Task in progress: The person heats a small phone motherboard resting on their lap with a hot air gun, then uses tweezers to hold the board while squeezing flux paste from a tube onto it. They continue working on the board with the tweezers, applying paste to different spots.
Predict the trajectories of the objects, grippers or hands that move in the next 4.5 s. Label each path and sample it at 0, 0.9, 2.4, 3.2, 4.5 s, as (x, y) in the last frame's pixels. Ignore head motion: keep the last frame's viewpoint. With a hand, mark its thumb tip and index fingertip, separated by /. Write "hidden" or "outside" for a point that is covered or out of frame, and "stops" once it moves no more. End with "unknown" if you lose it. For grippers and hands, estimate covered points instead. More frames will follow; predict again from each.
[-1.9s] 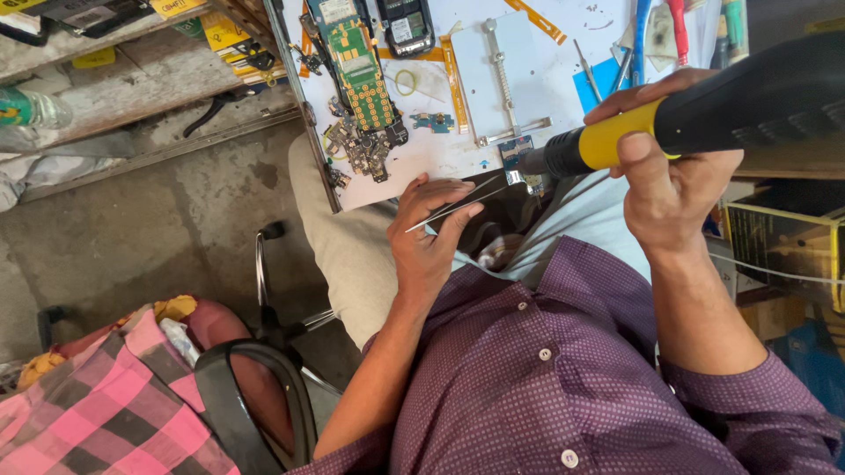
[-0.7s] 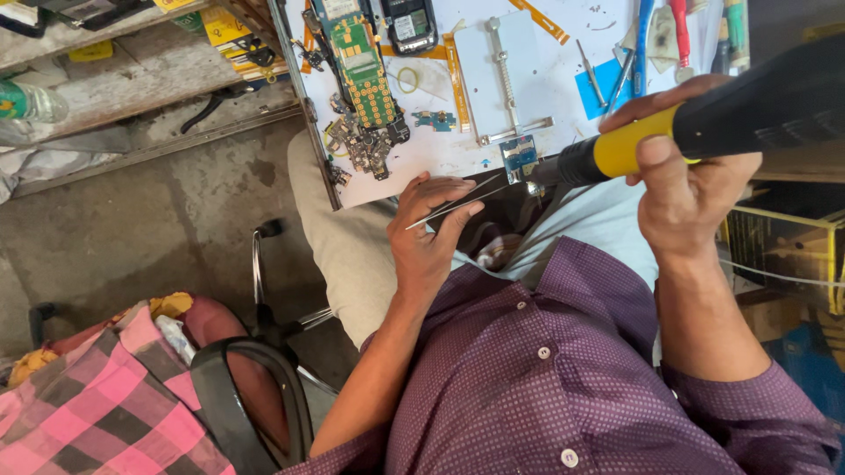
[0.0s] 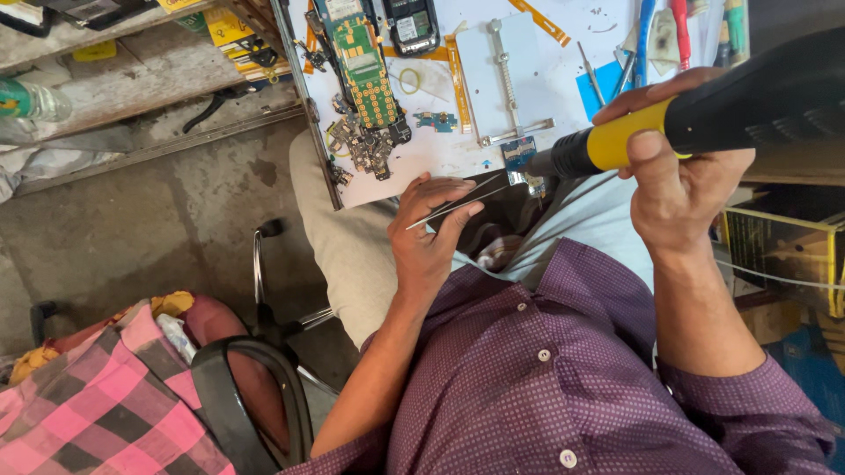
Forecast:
black and yellow hot air gun: (647, 132) (659, 142) (642, 135) (638, 134) (643, 71)
metal tweezers: (457, 205) (457, 203) (452, 203) (453, 202) (438, 150)
left hand: (477, 205)/(463, 192) (476, 204)/(462, 191) (472, 204)/(459, 190) (470, 205)/(458, 191) (457, 153)/(446, 139)
right hand: (645, 144)/(646, 99) (655, 149)/(656, 111) (637, 146)/(640, 104) (630, 141)/(635, 100) (637, 72)/(643, 41)

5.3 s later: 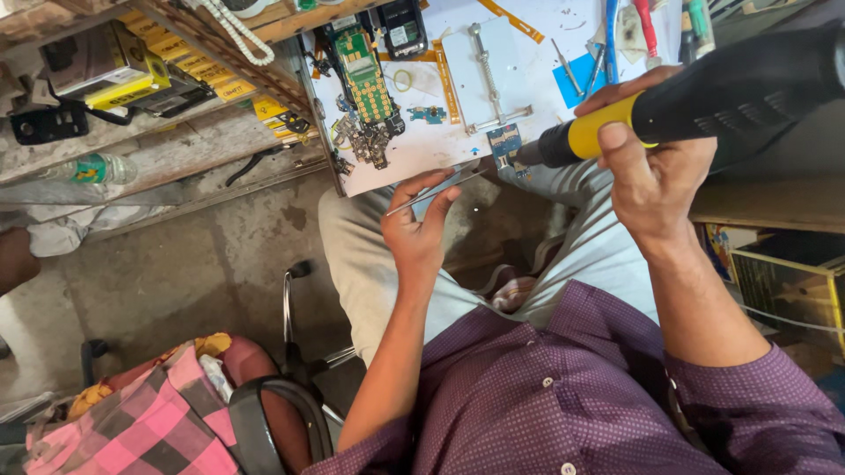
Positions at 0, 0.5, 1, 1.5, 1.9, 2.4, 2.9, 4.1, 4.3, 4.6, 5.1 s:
black and yellow hot air gun: (618, 127) (623, 141) (611, 192) (606, 198) (676, 163) (793, 151) (642, 197) (473, 190) (483, 183) (480, 176) (475, 177)
metal tweezers: (434, 190) (432, 191) (490, 195) (563, 201) (618, 167) (507, 209) (430, 238) (421, 234) (421, 231) (421, 236) (411, 200)
left hand: (455, 191)/(441, 179) (448, 192)/(437, 180) (453, 202)/(472, 203) (608, 229)/(593, 219) (669, 204)/(632, 178) (743, 190)/(721, 118) (419, 213)/(441, 218) (422, 238)/(414, 225) (424, 237)/(417, 223) (429, 241)/(417, 226) (430, 207)/(403, 192)
right hand: (610, 126)/(616, 103) (615, 147)/(636, 106) (571, 220)/(606, 200) (604, 223)/(645, 192) (594, 343)/(578, 327) (724, 172)/(780, 124) (597, 209)/(624, 184) (456, 197)/(461, 183) (467, 191)/(474, 178) stops

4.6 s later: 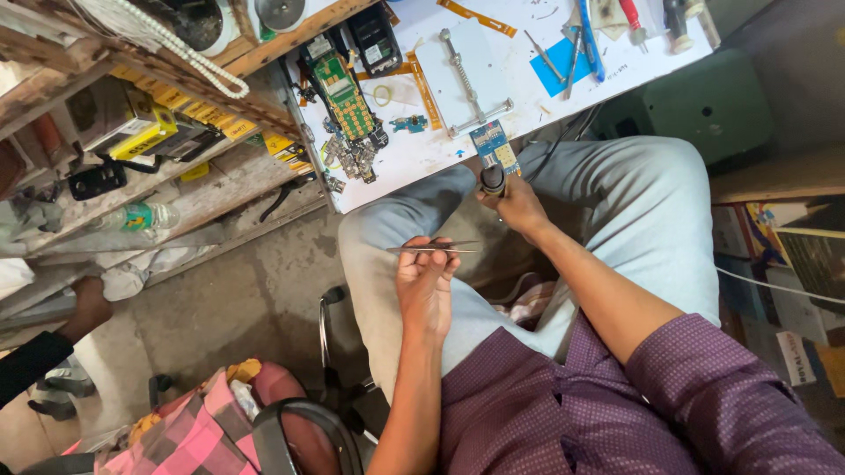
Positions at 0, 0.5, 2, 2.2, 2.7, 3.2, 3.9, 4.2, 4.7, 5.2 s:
metal tweezers: (430, 248) (409, 212) (428, 180) stops
left hand: (438, 252)/(426, 239) (429, 217)/(401, 205) (453, 186)/(429, 171) stops

